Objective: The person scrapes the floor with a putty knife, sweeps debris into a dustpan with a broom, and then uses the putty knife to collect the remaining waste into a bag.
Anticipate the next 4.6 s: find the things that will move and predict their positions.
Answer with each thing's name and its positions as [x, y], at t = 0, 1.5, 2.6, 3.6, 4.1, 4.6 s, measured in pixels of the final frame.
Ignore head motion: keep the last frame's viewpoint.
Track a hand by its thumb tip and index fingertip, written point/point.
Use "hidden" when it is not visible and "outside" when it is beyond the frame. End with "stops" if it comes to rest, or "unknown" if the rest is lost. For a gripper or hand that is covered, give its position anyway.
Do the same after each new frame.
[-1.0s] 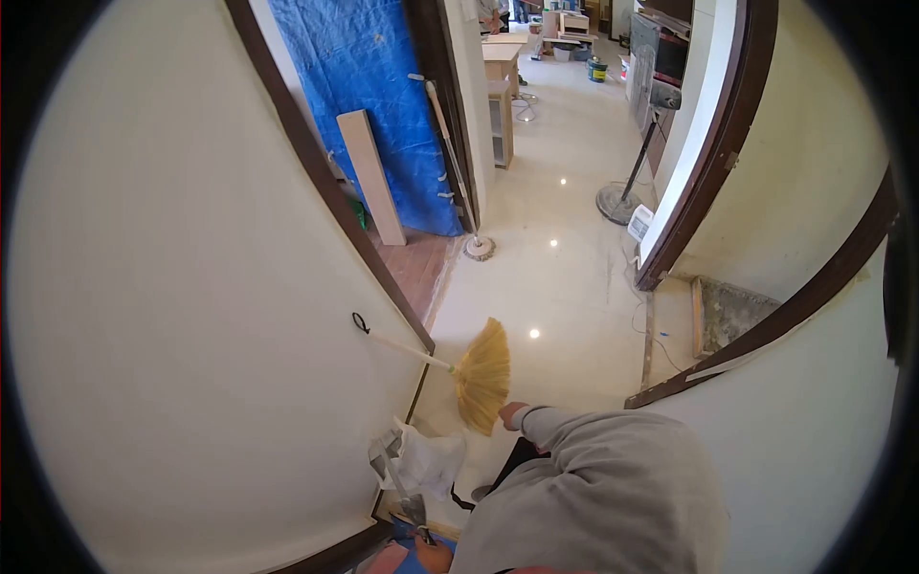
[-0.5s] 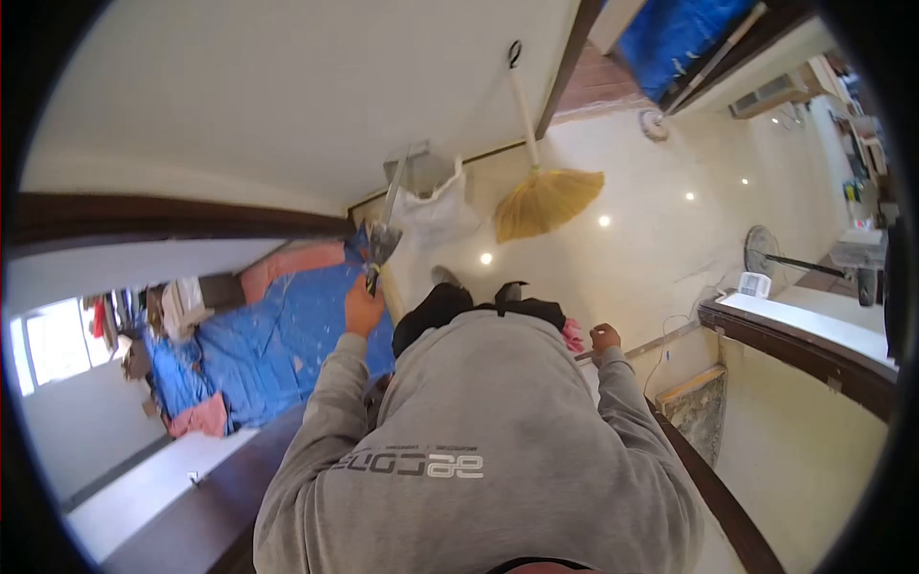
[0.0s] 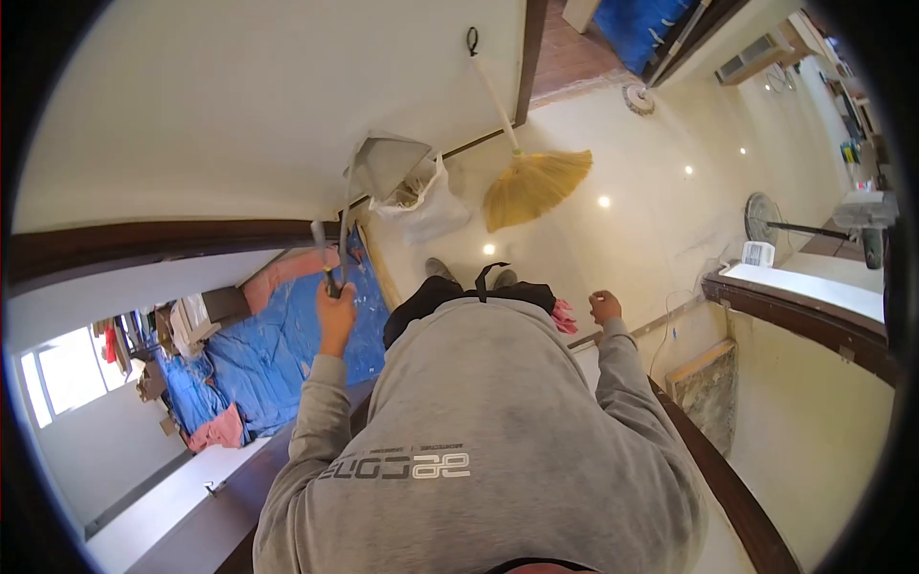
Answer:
gray long-handled dustpan: [388, 165] [599, 218] [476, 142] [468, 152] [470, 164] [480, 153]
putty knife with dark handle: [324, 258] [501, 223] [325, 209] [321, 194] [323, 190] [334, 179]
left hand: [349, 284]/[341, 286] [517, 251]/[523, 257] [335, 235]/[329, 235] [323, 217]/[315, 215] [324, 214]/[317, 212] [331, 204]/[325, 202]
right hand: [590, 298]/[594, 296] [527, 228]/[503, 237] [454, 148]/[456, 152] [416, 145]/[417, 148] [421, 131]/[420, 135] [427, 125]/[424, 132]

